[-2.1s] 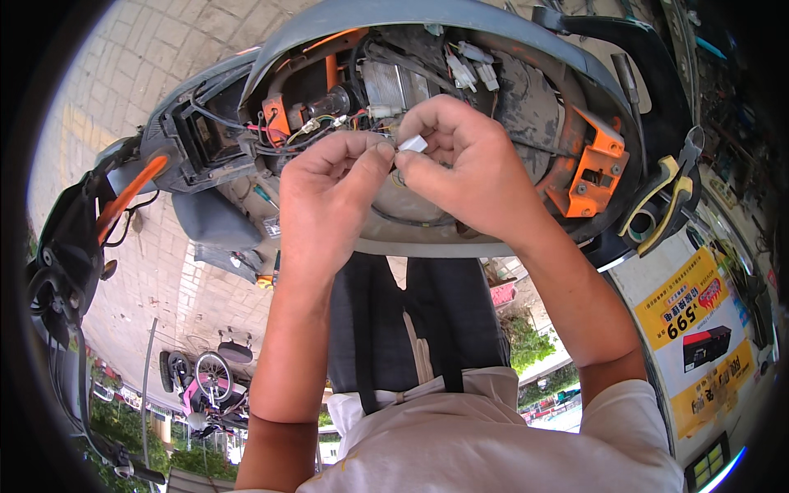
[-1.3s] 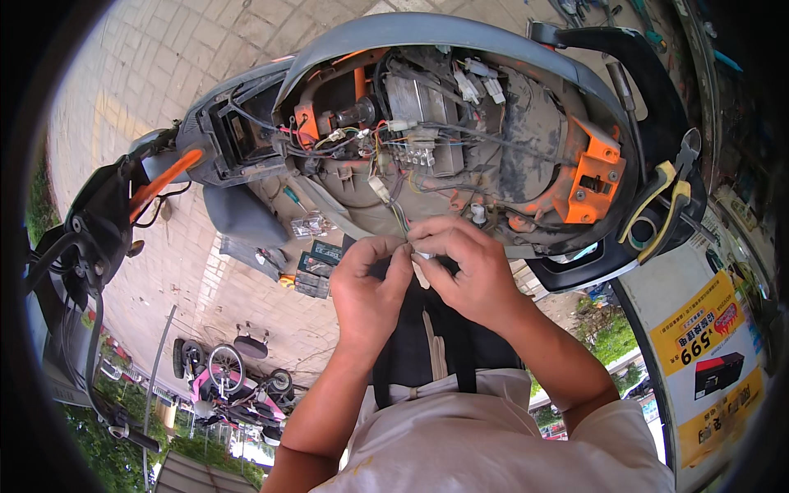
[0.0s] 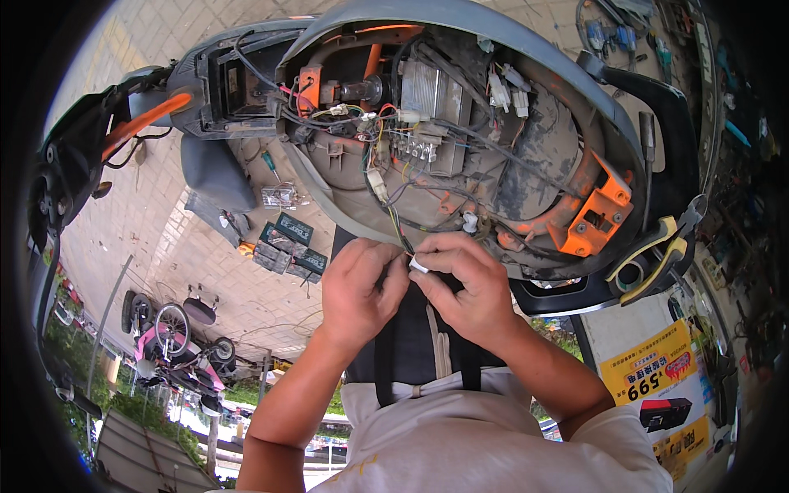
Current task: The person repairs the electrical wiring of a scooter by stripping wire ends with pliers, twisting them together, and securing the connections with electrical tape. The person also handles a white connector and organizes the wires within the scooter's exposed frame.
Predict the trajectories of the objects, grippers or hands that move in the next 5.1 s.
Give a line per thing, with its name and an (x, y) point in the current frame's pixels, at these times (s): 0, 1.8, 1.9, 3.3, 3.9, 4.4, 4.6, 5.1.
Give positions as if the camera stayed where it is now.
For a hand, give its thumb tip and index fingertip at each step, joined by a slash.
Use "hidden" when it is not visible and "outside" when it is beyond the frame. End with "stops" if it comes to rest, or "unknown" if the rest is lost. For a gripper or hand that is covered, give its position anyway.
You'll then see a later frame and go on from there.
white plastic connector with thin wires: (418, 265) (410, 269) (410, 269) (408, 245) (406, 245) (404, 244) (404, 244) (408, 237)
left hand: (399, 261)/(395, 255) (384, 268)/(387, 258) (382, 271)/(383, 253) (383, 256)/(389, 242) (383, 252)/(388, 238) (378, 248)/(384, 231) (381, 248)/(385, 232) (374, 238)/(384, 228)
right hand: (418, 277)/(423, 259) (413, 280)/(416, 266) (413, 280)/(415, 265) (417, 259)/(417, 243) (414, 259)/(415, 242) unknown

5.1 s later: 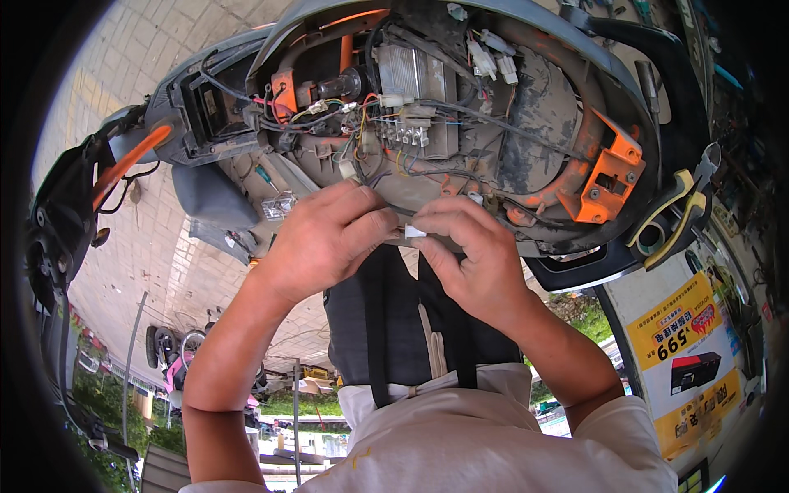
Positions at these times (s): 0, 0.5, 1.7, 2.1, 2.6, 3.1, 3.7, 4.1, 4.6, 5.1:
white plastic connector with thin wires: (414, 230) (409, 119) (396, 95) (389, 89) (418, 112) (397, 97) (402, 113) (409, 134) (425, 148) (435, 132)
roll of black electrical tape: (651, 235) (651, 235) (651, 235) (651, 235) (651, 235) (656, 309) (403, 193) (395, 181) (411, 197) (423, 174)
left hand: (379, 237)/(387, 225) (385, 138)/(383, 133) (396, 121)/(382, 134) (386, 112)/(380, 126) (395, 142)/(399, 134) (376, 137)/(378, 136) (372, 180)/(384, 158) (374, 187)/(373, 167) (378, 188)/(380, 177) (391, 158)/(401, 153)
right hand: (424, 244)/(423, 225) (394, 146)/(392, 138) (397, 100)/(395, 88) (603, 272)/(626, 267) (621, 259)/(672, 236) (616, 327)/(637, 313) (418, 241)/(428, 208) (421, 231)/(419, 198) (438, 240)/(436, 211) (435, 212)/(444, 190)

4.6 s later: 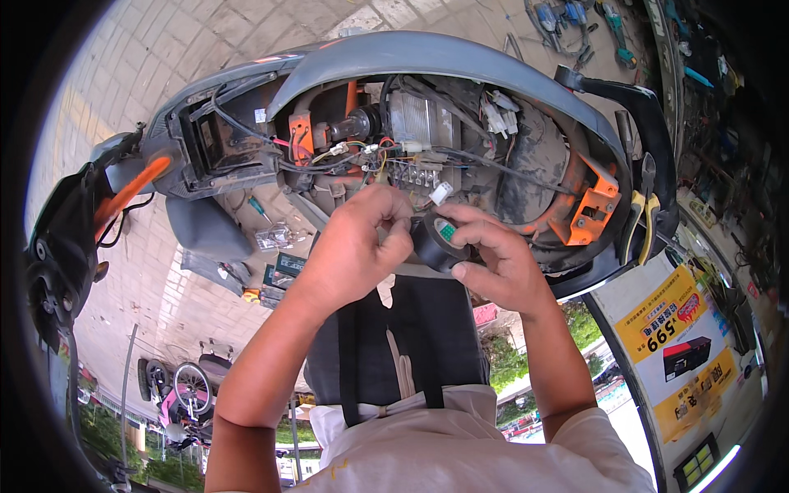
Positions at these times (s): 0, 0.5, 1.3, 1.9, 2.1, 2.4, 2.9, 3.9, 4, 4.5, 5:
white plastic connector with thin wires: (441, 192) (447, 177) (443, 185) (439, 189) (430, 183) (421, 187) (429, 191) (448, 191) (445, 191) (438, 193) (446, 187)
roll of black electrical tape: (441, 239) (450, 219) (452, 222) (454, 223) (455, 217) (454, 211) (461, 208) (465, 225) stops
left hand: (402, 228)/(403, 219) (410, 201)/(417, 196) (421, 203)/(425, 203) (416, 207)/(413, 211) (416, 208)/(412, 210) (409, 210)/(411, 212) (419, 217)/(421, 212) (423, 226)/(431, 208) (423, 208)/(431, 205) (424, 209)/(426, 208) (420, 209)/(424, 212)
right hand: (455, 270)/(452, 246) (452, 247)/(456, 227) (457, 251)/(461, 227) (458, 256)/(463, 227) (461, 252)/(463, 222) (468, 248)/(462, 217) (473, 250)/(470, 217) (469, 259)/(472, 229) stops

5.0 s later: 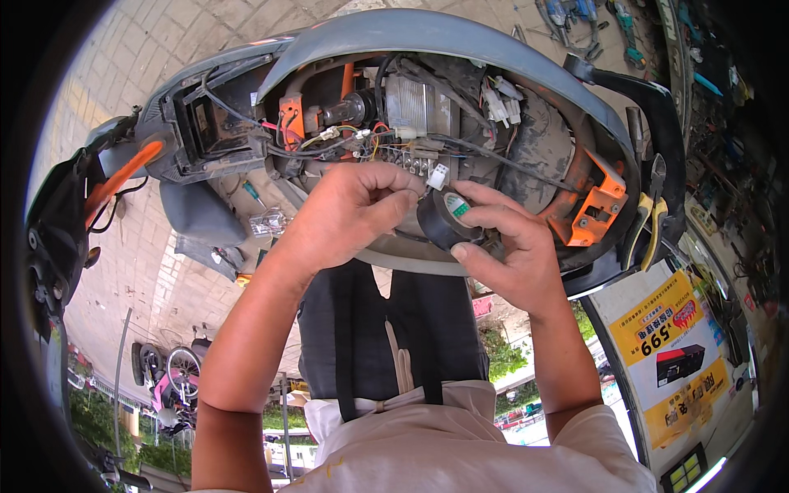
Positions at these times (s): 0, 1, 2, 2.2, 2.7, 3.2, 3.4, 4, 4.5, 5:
white plastic connector with thin wires: (439, 176) (440, 190) (398, 139) (383, 139) (369, 138) (383, 145) (387, 156) (399, 164) (388, 159) (387, 172)
roll of black electrical tape: (450, 217) (415, 226) (367, 133) (389, 145) (396, 158) (410, 171) (410, 184) (415, 188) (419, 191) (414, 212)
left hand: (410, 199)/(415, 202) (435, 272)/(411, 189) (368, 159)/(361, 119) (357, 161)/(356, 134) (350, 160)/(349, 154) (367, 165)/(366, 157) (367, 177)/(366, 169) (370, 180)/(373, 172) (370, 174)/(373, 164) (370, 188)/(370, 184)
right hand: (459, 253)/(461, 222) (451, 256)/(455, 211) (395, 168)/(392, 138) (387, 179)/(386, 152) (390, 190)/(393, 156) (403, 204)/(404, 171) (409, 215)/(411, 183) (407, 212)/(420, 190) (399, 226)/(399, 152) (389, 246)/(407, 194)

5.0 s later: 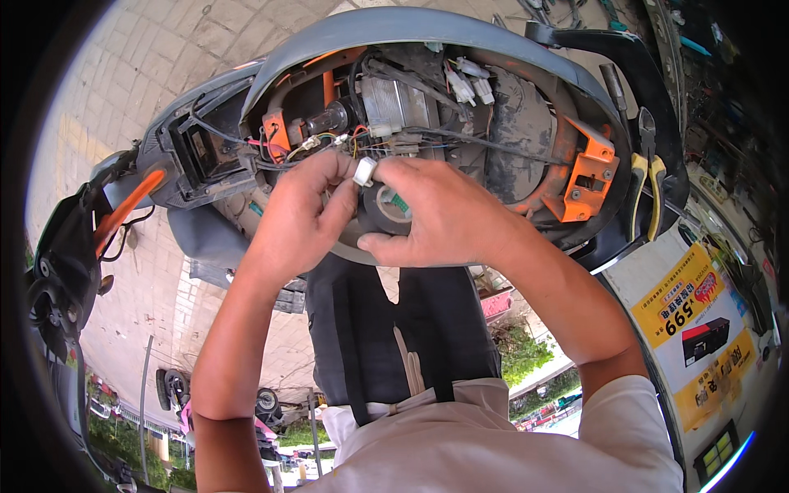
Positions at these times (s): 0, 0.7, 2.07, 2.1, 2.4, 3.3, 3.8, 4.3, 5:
white plastic connector with thin wires: (365, 171) (313, 128) (358, 151) (359, 151) (374, 151) (383, 164) (395, 159) stops
roll of black electrical tape: (390, 205) (682, 250) (685, 209) stops
left hand: (350, 189)/(350, 185) (312, 142)/(323, 138) (353, 182)/(353, 178) (355, 182)/(354, 177) (371, 192)/(364, 177) (369, 186)/(367, 181) (366, 190)/(363, 183) (374, 193)/(369, 195) (380, 183)/(375, 179)
right hand: (373, 243)/(387, 190) (653, 231)/(702, 223) (360, 162)/(351, 161) (361, 162)/(351, 162) (372, 157)/(359, 154) (384, 169)/(372, 157) (393, 166)/(385, 158) (393, 167)/(384, 162) (393, 166)/(388, 154)

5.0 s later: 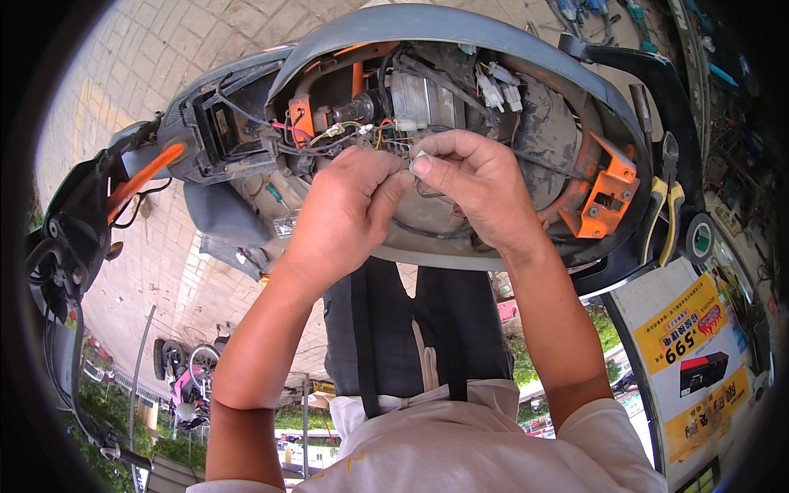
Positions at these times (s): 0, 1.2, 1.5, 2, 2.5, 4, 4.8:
white plastic connector with thin wires: (419, 158) (409, 142) (429, 138) (463, 133) (451, 121) (458, 120) (481, 133)
off-white harness socket connector: hidden hidden hidden (510, 96) (453, 101) (461, 108) (477, 115)
left hand: (403, 178)/(398, 175) (400, 167)/(389, 164) (439, 172)/(424, 174) (466, 157)/(455, 134) (450, 141)/(449, 143) (465, 135)/(454, 134) (430, 190)/(421, 160)
right hand: (418, 164)/(413, 151) (463, 175)/(460, 164) (452, 147)/(436, 157) (510, 91)/(504, 103) (456, 79)/(446, 97) (468, 92)/(451, 106) (466, 143)/(473, 120)

